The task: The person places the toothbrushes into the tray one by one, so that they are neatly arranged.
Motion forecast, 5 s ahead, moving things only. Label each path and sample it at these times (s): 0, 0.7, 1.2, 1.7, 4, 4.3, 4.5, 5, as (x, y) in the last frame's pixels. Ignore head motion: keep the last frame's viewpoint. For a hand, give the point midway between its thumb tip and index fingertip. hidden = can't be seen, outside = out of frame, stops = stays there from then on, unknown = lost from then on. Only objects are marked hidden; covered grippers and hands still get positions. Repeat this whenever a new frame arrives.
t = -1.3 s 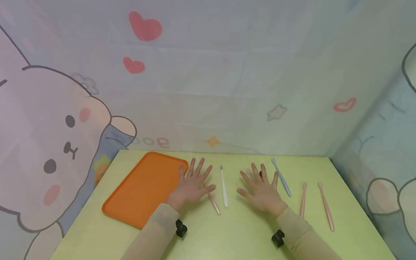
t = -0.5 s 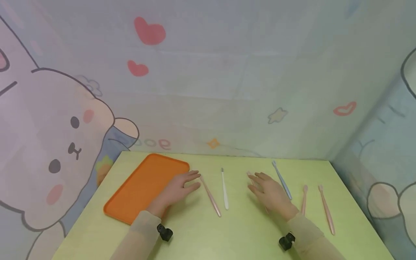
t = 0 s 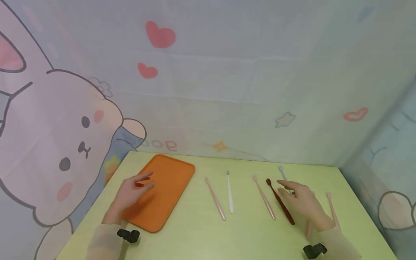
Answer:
orange tray: (155, 192) (154, 192) (156, 193) (160, 194) (166, 194) stops
pink toothbrush: (333, 210) (333, 210) (333, 210) (333, 210) (336, 219) (335, 213) (326, 203) (256, 193)
left hand: (157, 175) (132, 183) (133, 188) (135, 194) (142, 195) stops
right hand: (272, 181) (320, 189) (327, 200) (325, 202) (326, 211) (324, 199) (316, 191) (252, 181)

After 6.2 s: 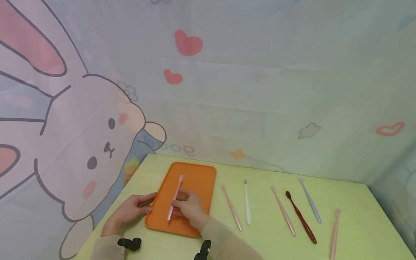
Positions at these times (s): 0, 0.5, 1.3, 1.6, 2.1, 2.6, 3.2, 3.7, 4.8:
pink toothbrush: (175, 198) (167, 196) (165, 196) (164, 195) stops
right hand: (175, 192) (167, 190) (165, 192) (164, 192) (162, 192) (174, 188) (232, 183) (293, 194) (324, 224)

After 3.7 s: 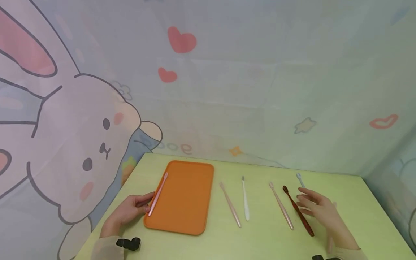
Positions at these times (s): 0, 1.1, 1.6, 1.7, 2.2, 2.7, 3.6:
pink toothbrush: (331, 243) (331, 243) (333, 235) (333, 233) (335, 225) (314, 215) (227, 195)
right hand: (292, 188) (322, 217) unknown

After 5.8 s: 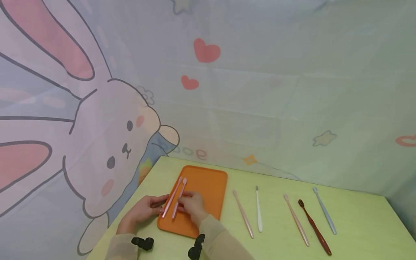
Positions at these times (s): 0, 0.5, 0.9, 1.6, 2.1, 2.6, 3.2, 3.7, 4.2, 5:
right hand: (180, 191) (178, 193) (178, 195) (179, 194) (178, 195) (178, 195) (177, 194) (192, 190) (221, 183) (312, 198)

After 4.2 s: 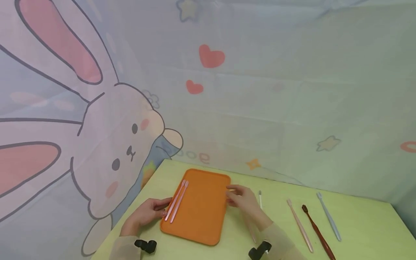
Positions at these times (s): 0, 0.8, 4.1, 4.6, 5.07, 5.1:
right hand: (224, 186) (316, 203) unknown

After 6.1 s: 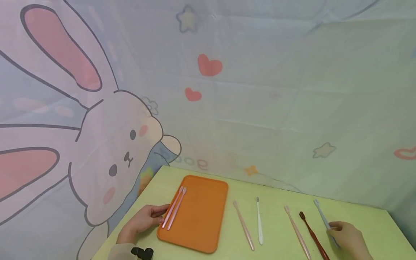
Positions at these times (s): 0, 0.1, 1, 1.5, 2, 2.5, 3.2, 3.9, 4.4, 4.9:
light blue toothbrush: (327, 224) (327, 224) (324, 220) (311, 215) (293, 213) (279, 215) (257, 215) (223, 216) (207, 216) (199, 214)
right hand: (319, 223) (319, 223) (314, 219) (303, 211) (286, 210) (273, 211) (252, 210) (221, 210) (205, 211) (197, 210)

